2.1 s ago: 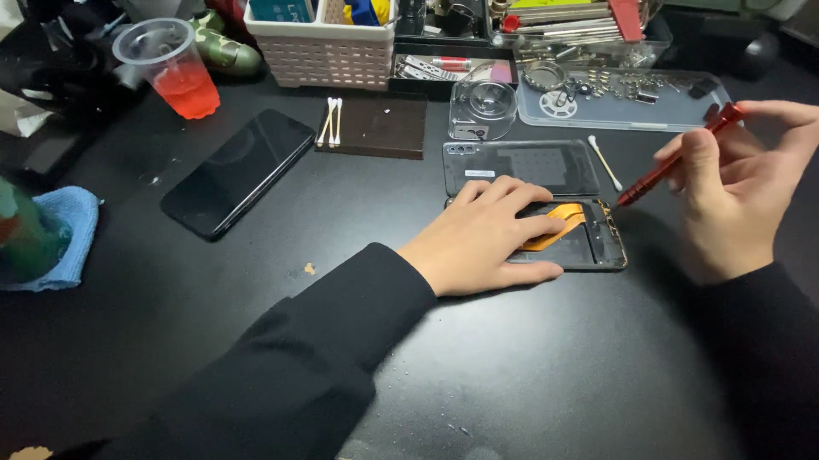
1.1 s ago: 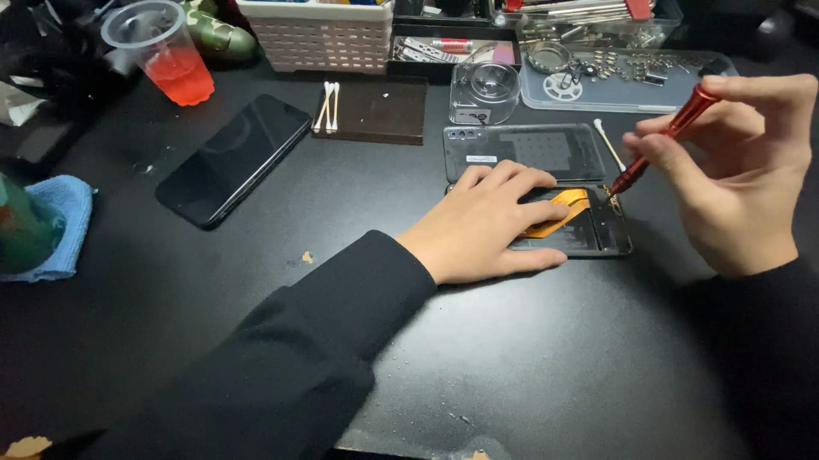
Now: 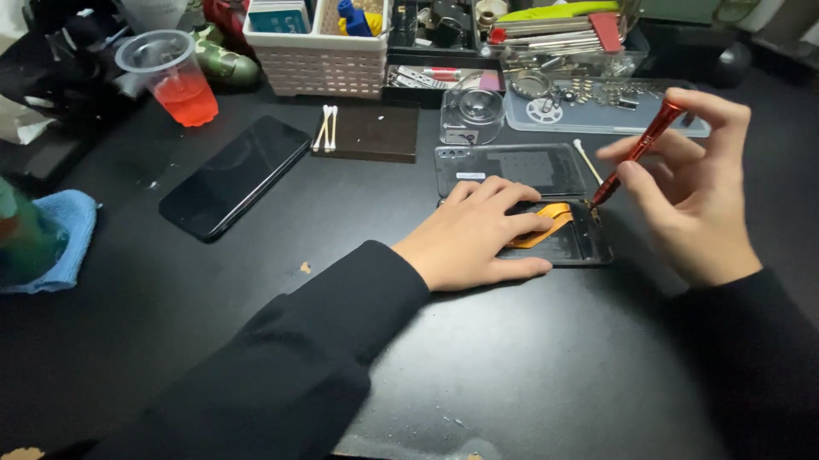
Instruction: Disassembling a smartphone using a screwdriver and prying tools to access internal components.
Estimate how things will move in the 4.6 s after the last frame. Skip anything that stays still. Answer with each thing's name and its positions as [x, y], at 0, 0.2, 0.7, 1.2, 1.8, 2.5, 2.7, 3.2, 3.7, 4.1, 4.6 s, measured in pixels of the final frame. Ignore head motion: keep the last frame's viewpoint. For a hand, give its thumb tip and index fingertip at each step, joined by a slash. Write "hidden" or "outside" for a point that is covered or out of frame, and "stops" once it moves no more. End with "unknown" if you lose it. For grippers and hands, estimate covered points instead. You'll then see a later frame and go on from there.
red precision screwdriver: [633, 155] [641, 158] [641, 157] [642, 158] [639, 155] [635, 161] [633, 157] [636, 156] [638, 157] [643, 157] [629, 174]
right hand: [624, 162]/[666, 110] [610, 162]/[684, 112] [608, 162]/[681, 106] [612, 159]/[685, 111] [628, 156]/[674, 109] [600, 169]/[675, 111] [616, 161]/[670, 105] [620, 161]/[669, 104] [630, 157]/[675, 108] [634, 155]/[683, 110] [595, 196]/[605, 203]

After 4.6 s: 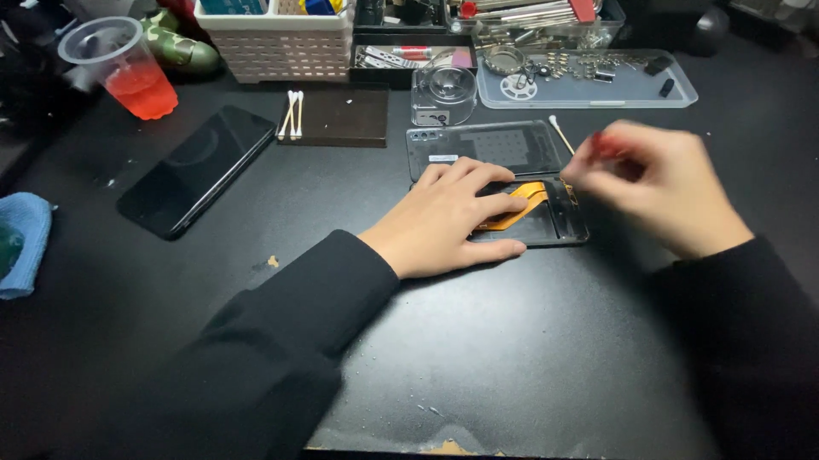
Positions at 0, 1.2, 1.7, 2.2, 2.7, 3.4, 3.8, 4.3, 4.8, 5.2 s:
red precision screwdriver: [604, 147] [562, 179] [597, 152] [604, 169] [582, 169] [543, 48] [667, 115] [629, 143] [624, 146] [616, 153]
right hand: [571, 172]/[580, 179] [558, 194]/[564, 186] [583, 166]/[585, 176] [572, 197]/[579, 192] [571, 186]/[577, 183] outside/[508, 15] [699, 81]/[709, 70] [646, 107]/[683, 91] [638, 114]/[680, 97] [623, 129]/[668, 102]

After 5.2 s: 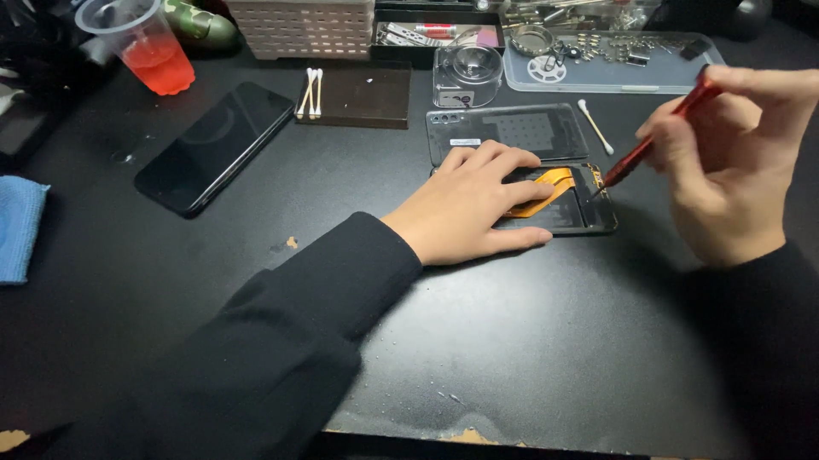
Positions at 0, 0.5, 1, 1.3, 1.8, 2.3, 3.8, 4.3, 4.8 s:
right hand: [664, 113]/[718, 83] [648, 124]/[707, 74] [617, 145]/[700, 73] [644, 131]/[696, 69] [645, 124]/[722, 75] [628, 132]/[721, 73] [638, 125]/[716, 68] [625, 132]/[710, 68] [635, 128]/[714, 72]

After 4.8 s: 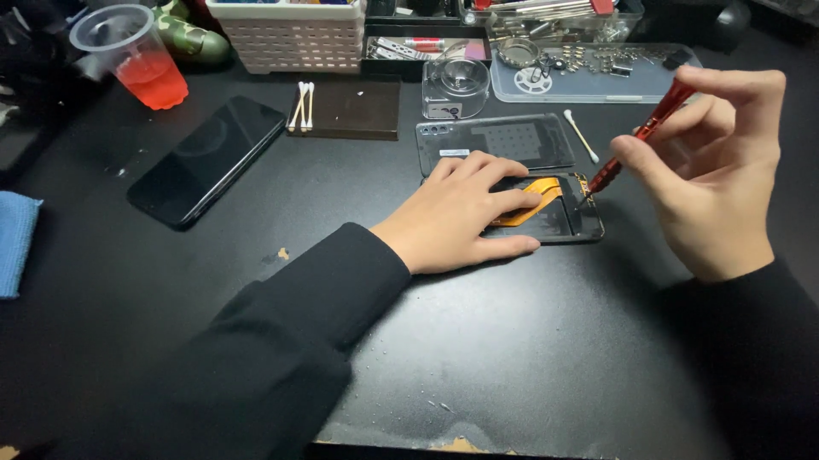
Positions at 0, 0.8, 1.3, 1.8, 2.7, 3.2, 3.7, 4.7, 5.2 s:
red precision screwdriver: [636, 141] [635, 138] [636, 139] [637, 140] [605, 193] [584, 196] [601, 164] [606, 53] [650, 148]
right hand: [616, 137]/[687, 84] [626, 140]/[679, 79] [616, 145]/[678, 83] [609, 147]/[678, 80] [578, 206]/[584, 206] [583, 207]/[588, 201] [602, 181]/[595, 179] [620, 45]/[605, 29] [662, 109]/[694, 87]

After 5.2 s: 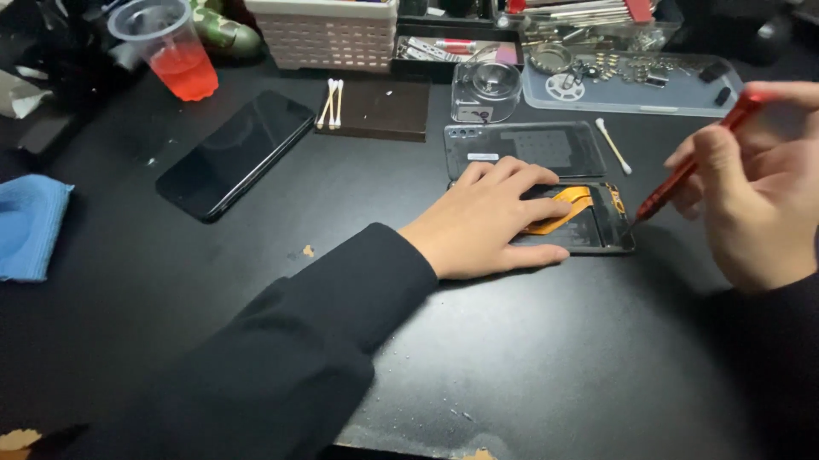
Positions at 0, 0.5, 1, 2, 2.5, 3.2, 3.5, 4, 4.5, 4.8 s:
red precision screwdriver: [692, 162] [682, 169] [688, 173] [684, 181] [672, 171] [669, 172] [655, 158] [672, 167] [680, 166] [688, 177]
right hand: [709, 123]/[745, 101] [687, 132]/[743, 118] [697, 137]/[753, 125] [670, 180]/[732, 128] [655, 172]/[717, 116] [662, 173]/[706, 113] [625, 144]/[677, 88] [628, 178]/[706, 104] [663, 167]/[724, 115] [641, 183]/[750, 128]

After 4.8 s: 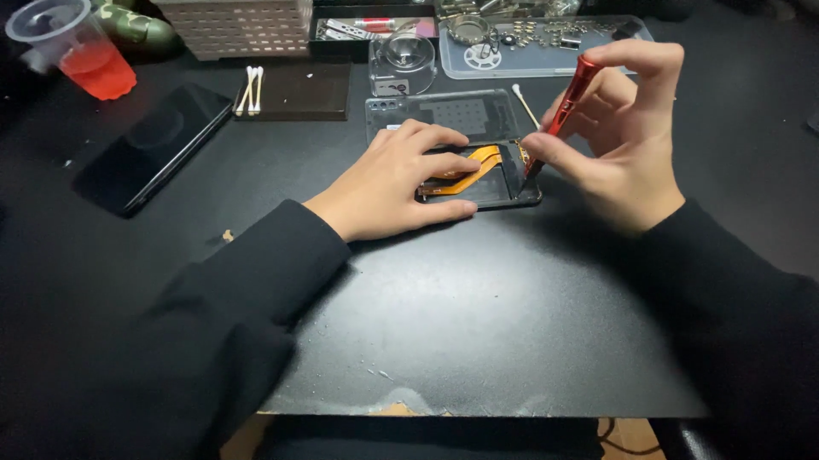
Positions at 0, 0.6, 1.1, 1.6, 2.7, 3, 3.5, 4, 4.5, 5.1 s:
red precision screwdriver: [557, 123] [552, 120] [549, 118] [554, 118] [558, 119] [562, 119] [589, 96] [550, 180] [533, 182] [557, 118]
right hand: [524, 135]/[594, 67] [532, 138]/[584, 62] [546, 124]/[582, 63] [544, 122]/[584, 64] [534, 130]/[596, 61] [558, 113]/[589, 61] [588, 81]/[627, 35] [519, 204]/[523, 203] [531, 196]/[531, 191] [550, 135]/[540, 135]

